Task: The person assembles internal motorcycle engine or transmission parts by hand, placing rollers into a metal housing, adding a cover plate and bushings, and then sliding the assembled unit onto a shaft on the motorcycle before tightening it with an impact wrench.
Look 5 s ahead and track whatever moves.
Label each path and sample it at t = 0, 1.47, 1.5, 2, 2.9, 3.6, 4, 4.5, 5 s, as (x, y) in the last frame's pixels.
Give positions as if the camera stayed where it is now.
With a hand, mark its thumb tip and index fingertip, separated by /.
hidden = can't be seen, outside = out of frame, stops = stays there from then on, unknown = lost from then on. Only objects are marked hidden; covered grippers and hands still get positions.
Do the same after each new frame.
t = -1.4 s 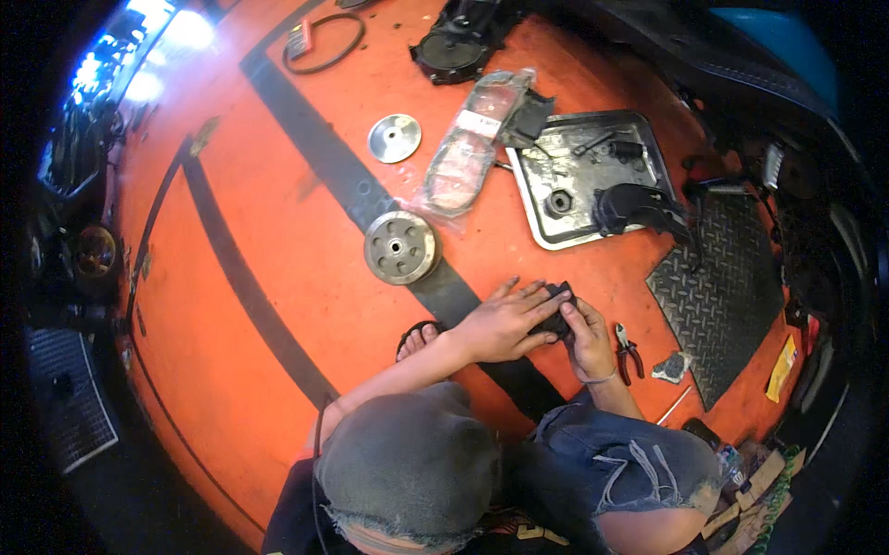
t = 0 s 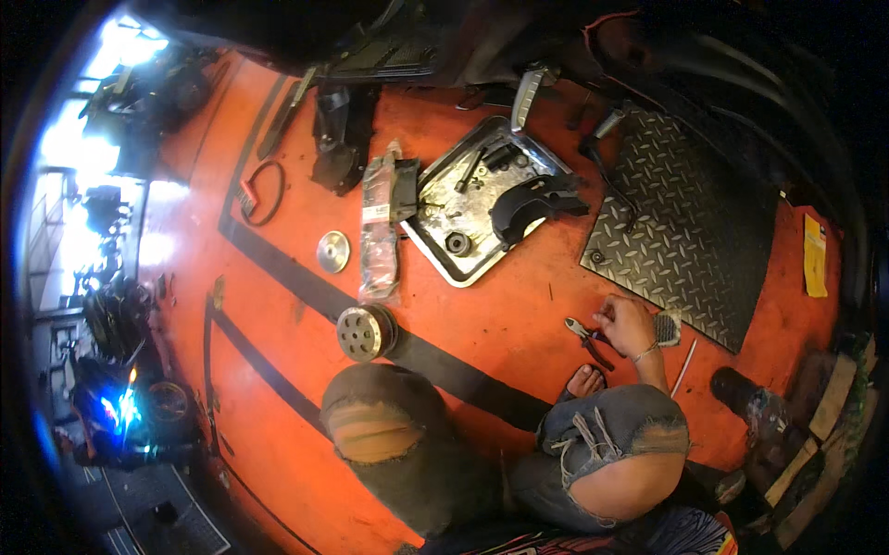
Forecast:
silver finned pulley disc: (332, 251) (330, 247) (328, 242) (499, 204) (621, 90) hidden hidden hidden hidden
left hand: (381, 480)/(382, 476) (341, 232)/(305, 236) (339, 227)/(305, 234) (494, 197)/(492, 184) (534, 342)/(533, 324) (535, 355)/(537, 336) (537, 354)/(535, 339) stops
right hand: (597, 319)/(607, 316) (610, 289)/(614, 272) (596, 284)/(600, 268) (488, 265)/(514, 176) (593, 83)/(663, 79) (594, 81)/(655, 92) (589, 80)/(657, 92) (600, 82)/(659, 87) (597, 87)/(647, 86)

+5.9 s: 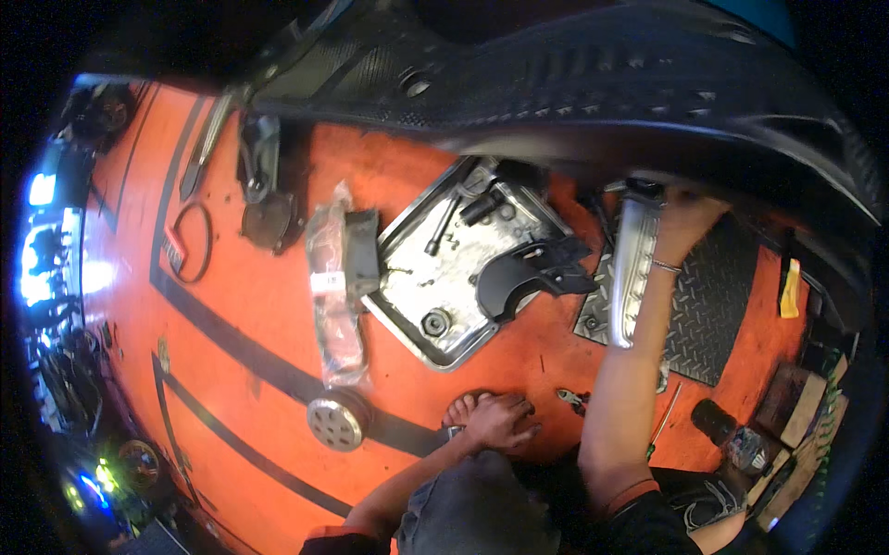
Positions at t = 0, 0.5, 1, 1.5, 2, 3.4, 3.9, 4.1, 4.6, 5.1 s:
right hand: (667, 164)/(710, 154) (552, 253)/(562, 251) (516, 216)/(518, 205) (586, 219)/(608, 212) (674, 164)/(694, 175) (586, 207)/(605, 199) (503, 225)/(501, 226) (496, 230)/(500, 235) (551, 243)/(551, 243) (688, 170)/(695, 169)

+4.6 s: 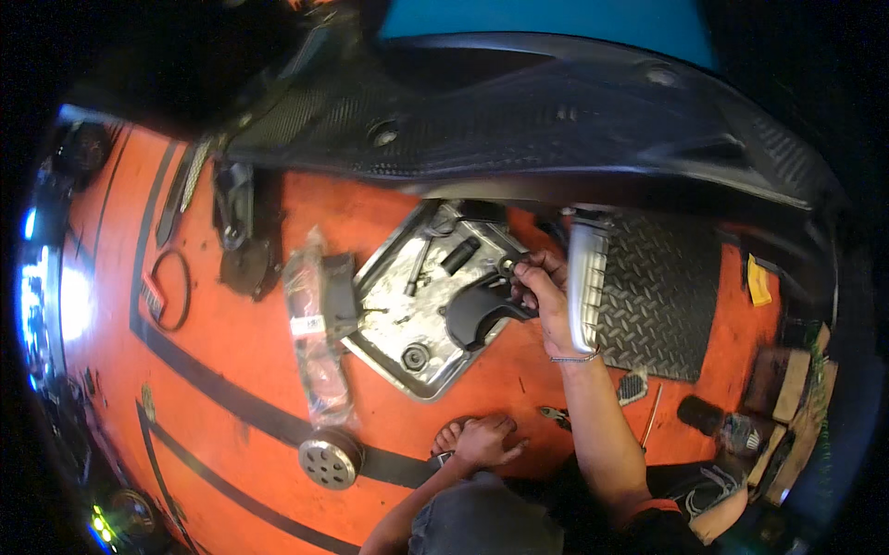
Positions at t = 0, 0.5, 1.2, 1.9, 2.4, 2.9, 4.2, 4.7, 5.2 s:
silver finned pulley disc: hidden (647, 163) (647, 163) hidden hidden hidden (642, 158) (621, 145) (633, 140)
curved black plastic cover: (483, 304) (483, 304) (483, 304) (483, 304) (491, 300) (466, 330) (577, 395) stops
small dark nut: hidden hidden hidden hidden hidden hidden (581, 300) (624, 306) hidden
left hand: (524, 443)/(511, 430) (517, 438)/(503, 428) (515, 439)/(500, 429) (519, 441)/(506, 430) (524, 441)/(510, 431) (517, 444)/(506, 430) (668, 205)/(640, 200) (626, 136)/(626, 143) (632, 144)/(646, 159)
right hand: (516, 269)/(516, 270) (637, 185)/(645, 182) (641, 183)/(649, 178) (633, 176)/(658, 188) (518, 298)/(548, 263) (478, 346)/(510, 323) (566, 289)/(572, 289) (614, 286)/(617, 287) (631, 177)/(652, 175)

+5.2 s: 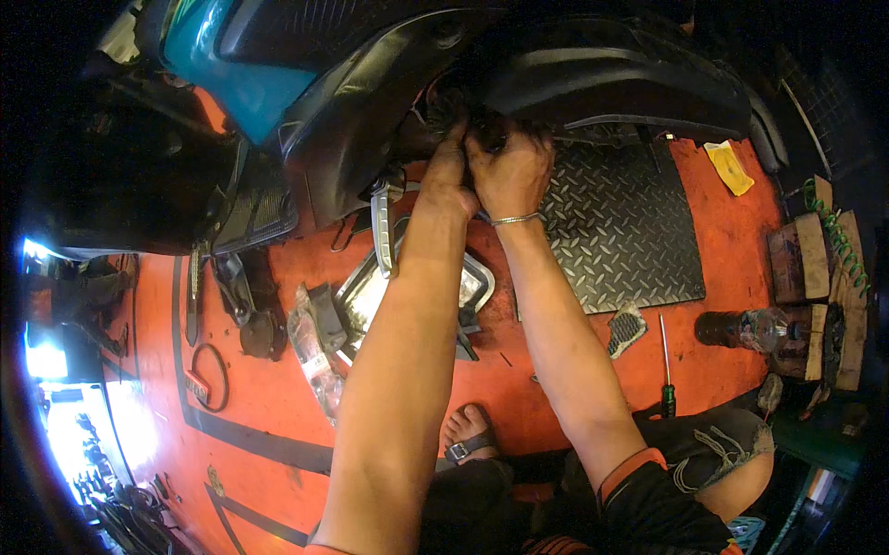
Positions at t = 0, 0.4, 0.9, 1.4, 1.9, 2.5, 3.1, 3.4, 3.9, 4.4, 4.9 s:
left hand: (463, 111)/(492, 114) (461, 115)/(488, 116) (451, 117)/(475, 119) (459, 118)/(479, 120) (459, 121)/(482, 124) (460, 120)/(480, 128) (457, 123)/(479, 129) (458, 121)/(483, 130) (454, 120)/(476, 125) (453, 123)/(474, 127) (464, 121)/(486, 124)
right hand: (476, 137)/(497, 124) (475, 135)/(491, 124) (482, 135)/(499, 125) (482, 132)/(498, 125) (471, 125)/(476, 126) (480, 127)/(475, 131) (472, 131)/(481, 141) (479, 124)/(481, 142) (467, 123)/(477, 140) (482, 128)/(463, 140) (468, 133)/(499, 118)

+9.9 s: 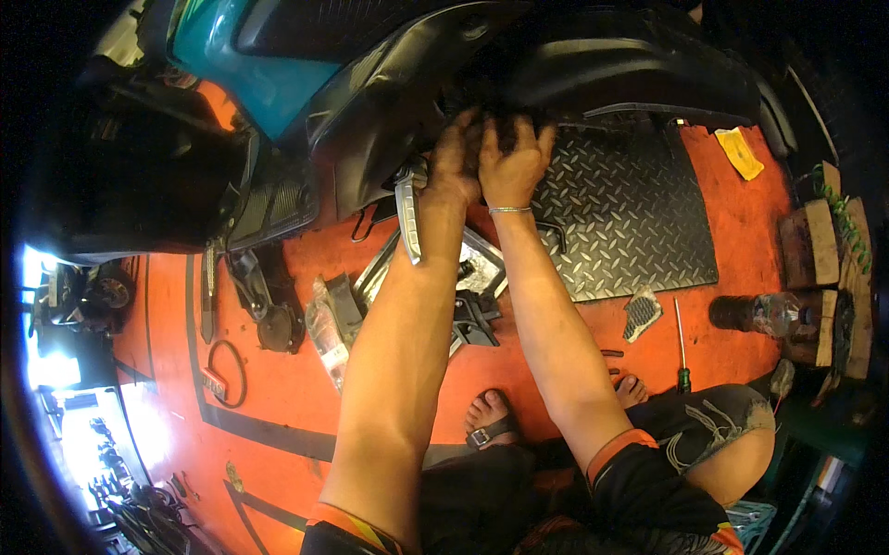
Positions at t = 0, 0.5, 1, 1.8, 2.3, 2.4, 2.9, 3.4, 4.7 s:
small metal socket: hidden hidden hidden (775, 318) (772, 314) (771, 316) (733, 359) (592, 207) hidden
left hand: (469, 110)/(490, 110) (468, 109)/(489, 111) (431, 111)/(444, 103) (429, 114)/(441, 106) (404, 121)/(428, 114) (428, 125)/(457, 115) (439, 121)/(465, 117) (473, 114)/(488, 110) (511, 154)/(507, 120)
right hand: (488, 122)/(510, 113) (489, 120)/(509, 106) (461, 122)/(479, 111) (742, 334)/(742, 340) (745, 337)/(750, 343) (744, 339)/(748, 346) (734, 369)/(726, 371) (595, 219)/(594, 214) (519, 144)/(525, 159)

